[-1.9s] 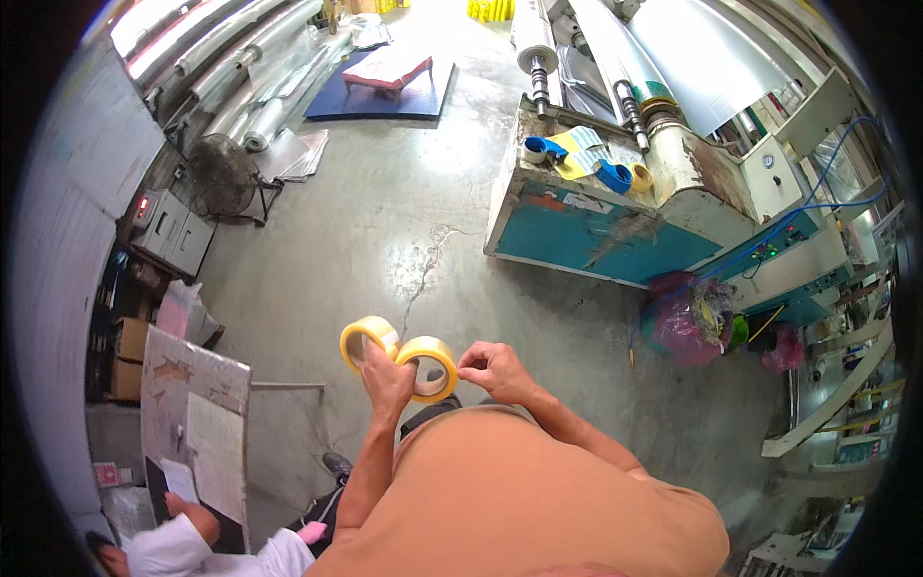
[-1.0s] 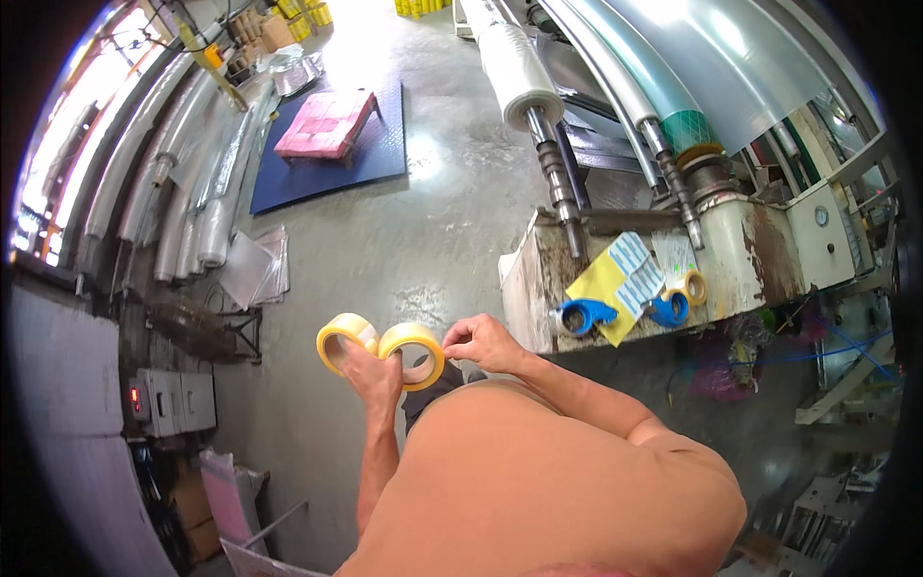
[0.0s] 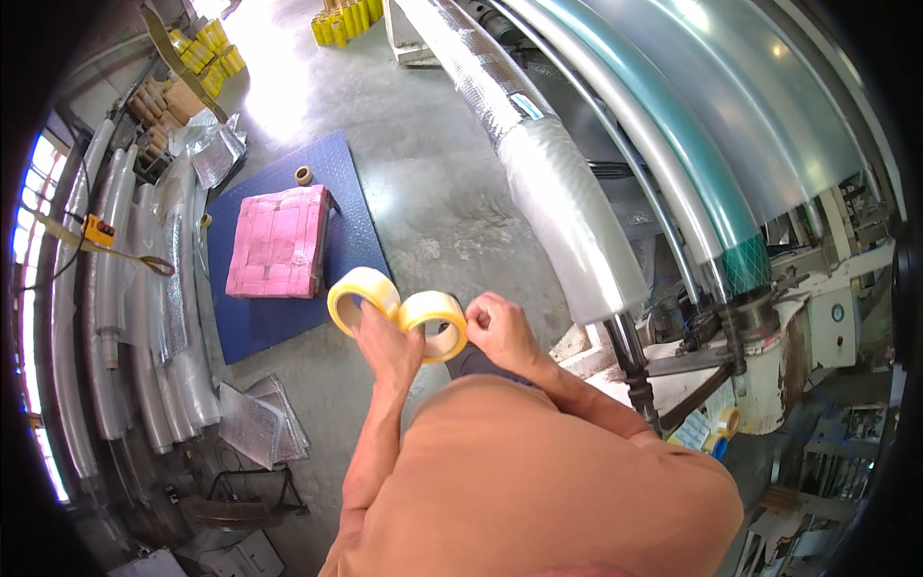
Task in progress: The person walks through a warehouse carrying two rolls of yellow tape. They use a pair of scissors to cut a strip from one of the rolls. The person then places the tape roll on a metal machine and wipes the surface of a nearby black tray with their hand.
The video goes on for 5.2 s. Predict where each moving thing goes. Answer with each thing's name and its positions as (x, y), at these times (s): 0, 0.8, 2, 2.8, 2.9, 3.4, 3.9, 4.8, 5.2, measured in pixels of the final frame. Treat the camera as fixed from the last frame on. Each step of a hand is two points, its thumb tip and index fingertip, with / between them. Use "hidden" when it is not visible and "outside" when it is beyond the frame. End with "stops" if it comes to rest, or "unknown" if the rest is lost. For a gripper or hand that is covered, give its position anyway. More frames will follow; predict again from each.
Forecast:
yellow packing tape roll: (363, 300) (314, 111) (302, 14) outside outside outside outside outside outside
yellow packing tape roll: (433, 326) (354, 108) (324, 9) outside outside outside outside outside outside
left hand: (412, 318)/(386, 303) (344, 109)/(326, 109) (318, 12)/(307, 15) outside outside outside outside outside outside
right hand: (470, 322)/(474, 321) (377, 98)/(377, 99) (336, 0)/(339, 1) outside outside outside outside outside outside

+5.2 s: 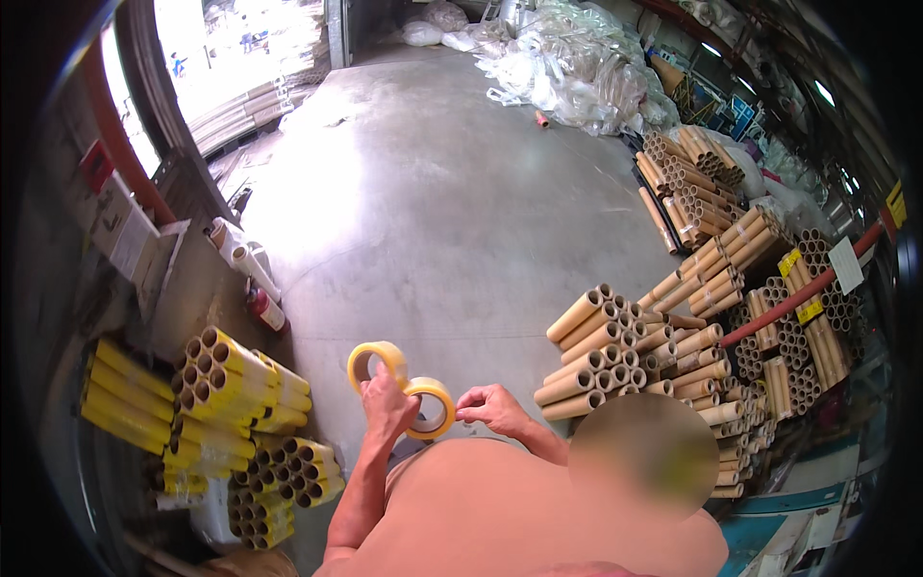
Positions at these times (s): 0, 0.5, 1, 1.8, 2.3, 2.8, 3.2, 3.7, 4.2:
yellow packing tape roll: (376, 368) (444, 212) (484, 147) (543, 96) (554, 74) (577, 68) (598, 68) (618, 70) (631, 80)
yellow packing tape roll: (425, 408) (471, 254) (505, 170) (550, 109) (565, 87) (582, 75) (597, 72) (622, 73) (634, 82)
left hand: (410, 391)/(392, 373) (461, 238)/(456, 222) (499, 163)/(491, 154) (547, 106)/(546, 100) (561, 84)/(559, 77) (581, 72)/(579, 71) (599, 69)/(600, 71) (620, 74)/(619, 73) (632, 83)/(632, 81)
right hand: (458, 414)/(457, 411) (492, 260)/(495, 266) (525, 173)/(525, 177) (559, 113)/(559, 117) (573, 92)/(574, 95) (591, 80)/(593, 80) (612, 76)/(612, 77) (626, 70)/(628, 73) (638, 82)/(638, 84)

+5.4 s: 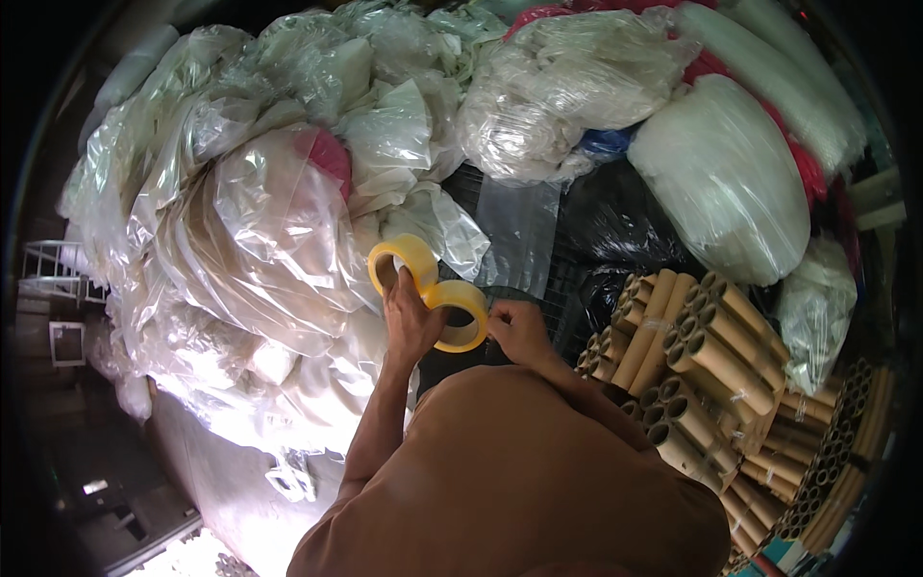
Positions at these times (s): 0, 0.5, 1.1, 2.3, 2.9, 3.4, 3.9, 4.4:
yellow packing tape roll: (402, 264) (396, 160) (402, 63) outside outside outside outside outside
yellow packing tape roll: (456, 316) (442, 190) (443, 81) (418, 1) outside outside outside outside
left hand: (443, 299)/(420, 274) (429, 178)/(409, 158) (433, 77)/(415, 64) outside outside outside outside outside
right hand: (489, 319)/(492, 324) (468, 187)/(477, 191) (468, 80)/(474, 81) outside outside outside outside outside

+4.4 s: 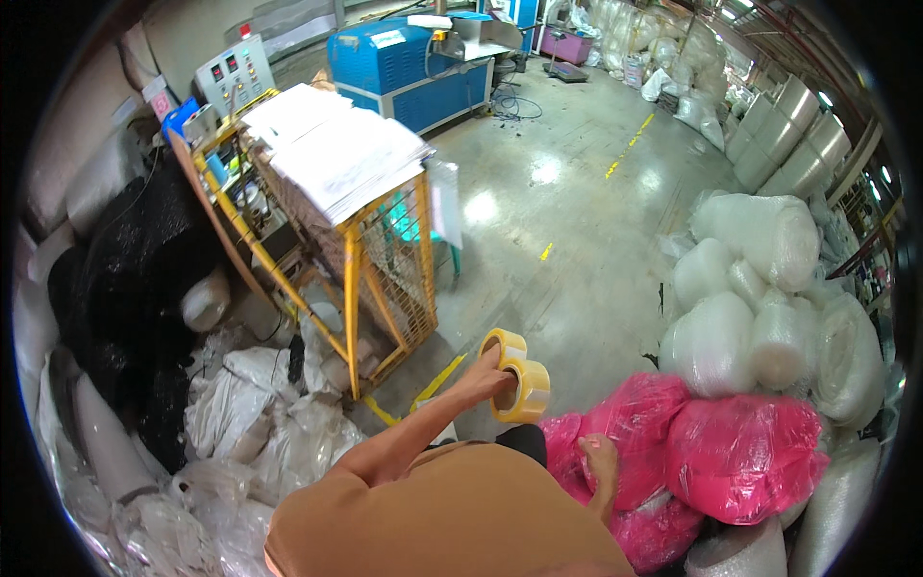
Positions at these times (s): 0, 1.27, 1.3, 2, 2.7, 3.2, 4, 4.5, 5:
yellow packing tape roll: (503, 349) (530, 124) (529, 122) (498, 85) (485, 47) (449, 38) (367, 33) stops
yellow packing tape roll: (521, 391) (561, 126) (559, 124) (526, 69) (513, 54) (487, 41) (475, 29) (454, 33) (431, 33)
left hand: (518, 376)/(517, 360) (554, 123)/(537, 124) (553, 121)/(536, 122) (511, 83)/(503, 87) (493, 44)/(488, 50) (458, 36)/(452, 39) (371, 32)/(368, 30) (452, 28)/(444, 22) (438, 36)/(432, 37)
right hand: (579, 439)/(585, 441) (567, 125)/(562, 125) (566, 122)/(560, 122) (533, 67)/(526, 71) (518, 52)/(516, 56) (493, 38)/(488, 43) (481, 26)/(474, 30) (458, 31)/(457, 34) (440, 31)/(436, 29)

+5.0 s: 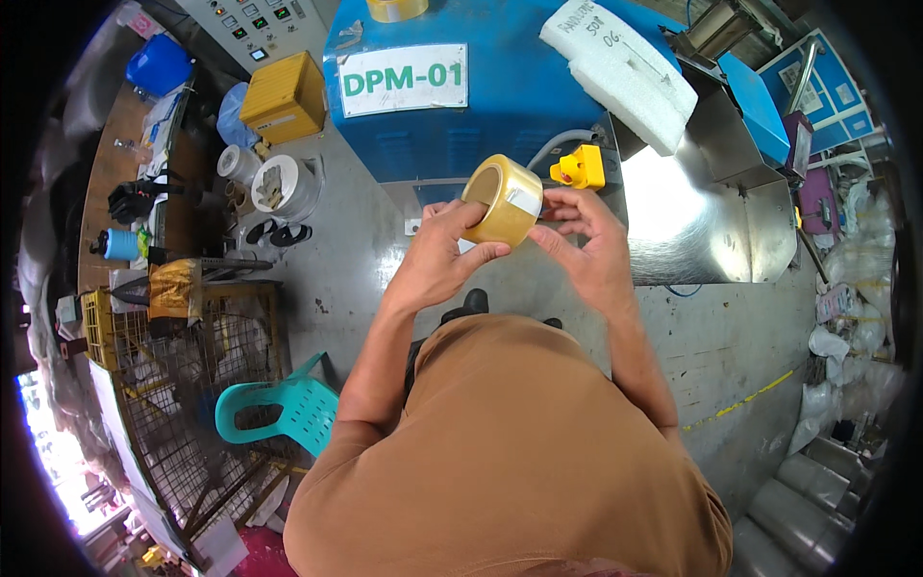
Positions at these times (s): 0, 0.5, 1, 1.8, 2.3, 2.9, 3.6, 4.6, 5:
yellow packing tape roll: (500, 203) (511, 227) (511, 288) (516, 263) (511, 272) (511, 277) (587, 293) (742, 399) (771, 404)
left hand: (504, 254)/(490, 226) (505, 281)/(501, 250) (503, 320)/(513, 276) (518, 291)/(533, 246) (514, 291)/(531, 247) (509, 304)/(533, 258) (578, 316)/(598, 282) (735, 416)/(747, 401) (774, 416)/(781, 402)
right hand: (535, 235)/(544, 197) (551, 251)/(552, 231) (554, 287)/(563, 276) (560, 273)/(563, 246) (542, 282)/(548, 266) (542, 276)/(549, 270) (596, 322)/(616, 296) (731, 416)/(747, 406) (755, 416)/(768, 412)

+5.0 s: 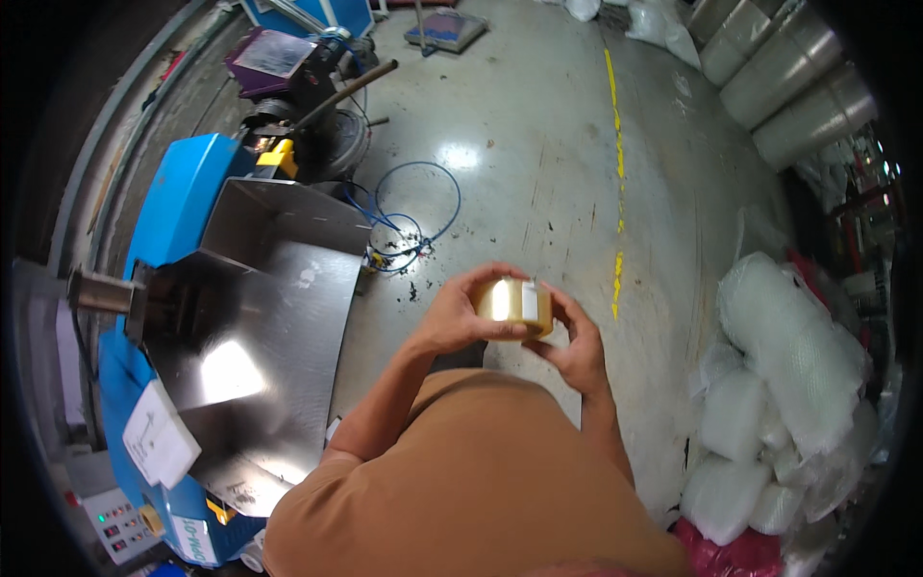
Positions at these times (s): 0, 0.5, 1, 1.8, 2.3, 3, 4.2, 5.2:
yellow packing tape roll: (515, 307) (561, 140) (604, 67) (572, 7) outside outside outside outside
left hand: (525, 332)/(522, 281) (541, 133)/(546, 122) (582, 61)/(587, 55) (561, 2)/(559, 3) outside outside outside outside
right hand: (525, 341)/(542, 292) (577, 158)/(576, 124) (613, 81)/(610, 59) (574, 9)/(572, 4) outside outside outside outside

